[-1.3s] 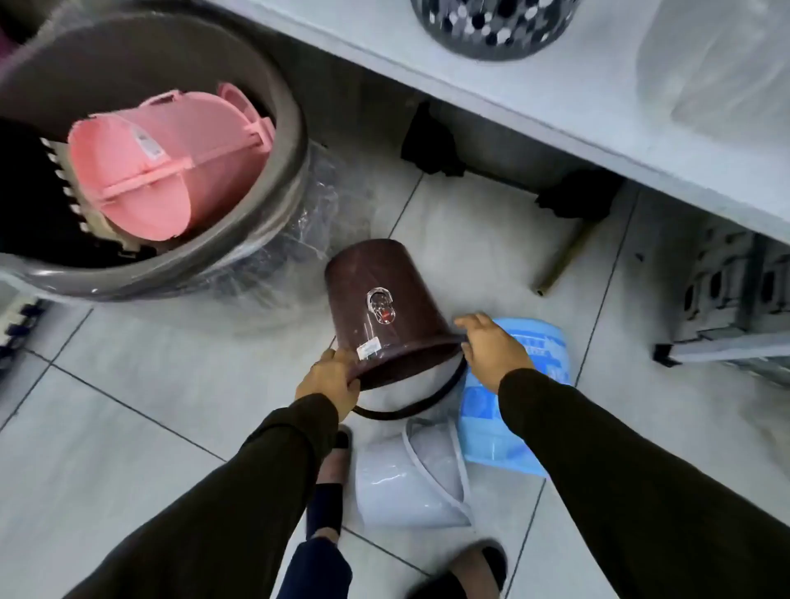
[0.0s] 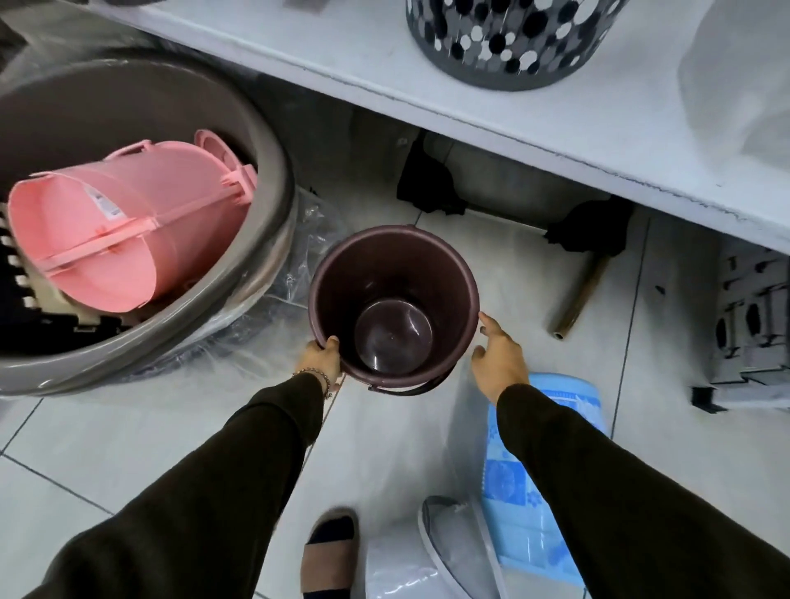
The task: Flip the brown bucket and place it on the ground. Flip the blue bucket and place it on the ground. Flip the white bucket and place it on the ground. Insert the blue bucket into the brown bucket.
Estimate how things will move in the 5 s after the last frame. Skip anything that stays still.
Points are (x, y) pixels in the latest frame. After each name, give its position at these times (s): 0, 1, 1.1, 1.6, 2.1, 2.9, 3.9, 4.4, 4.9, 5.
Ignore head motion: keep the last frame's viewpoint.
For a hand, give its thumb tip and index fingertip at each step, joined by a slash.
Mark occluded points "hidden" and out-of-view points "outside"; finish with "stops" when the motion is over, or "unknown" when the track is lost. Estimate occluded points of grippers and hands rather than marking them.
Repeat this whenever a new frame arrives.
blue patterned bucket: (537, 479) (589, 509) (586, 505) (674, 533) (710, 452) (703, 469) (703, 469) (699, 449) (730, 474) (762, 491)
white bucket: (434, 556) (434, 556) (434, 556) (434, 556) (434, 556) (434, 556) (457, 538) (477, 567) stops
left hand: (336, 335)/(327, 344) (567, 598)/(556, 556) (567, 588)/(560, 557) (650, 507)/(637, 470) (639, 476)/(612, 435) outside/(523, 592) outside (589, 521)/(575, 490) (670, 517)/(643, 502) (690, 533)/(645, 502)
right hand: (481, 349)/(485, 312) outside/(665, 588) outside/(663, 589) outside/(762, 571) (773, 570)/(787, 522) outside outside (745, 528)/(780, 539) outside outside

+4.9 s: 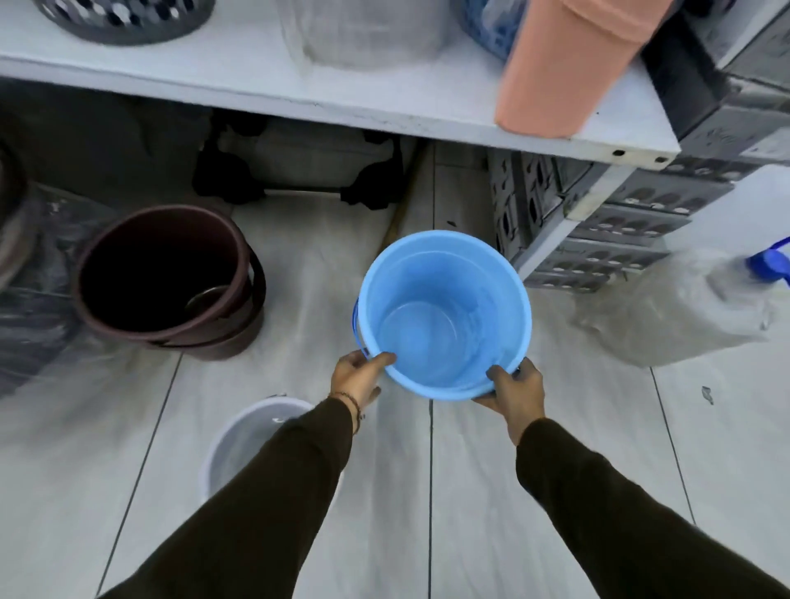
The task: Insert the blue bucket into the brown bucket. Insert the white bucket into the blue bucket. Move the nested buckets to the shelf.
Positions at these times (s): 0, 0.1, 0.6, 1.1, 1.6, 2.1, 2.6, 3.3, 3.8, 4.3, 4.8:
brown bucket: (170, 280) (170, 280) (170, 280) (170, 280) (170, 280) (170, 280) (170, 280) (170, 280) (185, 268) (211, 247) hidden
blue patterned bucket: (443, 315) (440, 310) (121, 174) (139, 252) (143, 280) (143, 280) (143, 280) (143, 280) (166, 300) (1, 266) hidden
white bucket: (259, 451) (259, 451) (259, 451) (259, 451) (259, 451) (282, 468) (221, 306) (134, 278) (165, 297) outside hidden
left hand: (393, 355)/(384, 356) (377, 348)/(357, 344) outside (44, 298)/(31, 296) (141, 426)/(139, 406) (253, 529)/(246, 525) (181, 412)/(128, 386) (95, 309)/(29, 325) (97, 338)/(81, 336) outside unknown
right hand: (492, 372)/(494, 354) (496, 365)/(496, 343) (226, 212)/(211, 170) (185, 264)/(208, 250) (281, 400)/(317, 380) (321, 499)/(335, 489) (308, 350)/(316, 327) (171, 290)/(250, 266) (173, 337)/(189, 363) (66, 348)/(129, 340) unknown

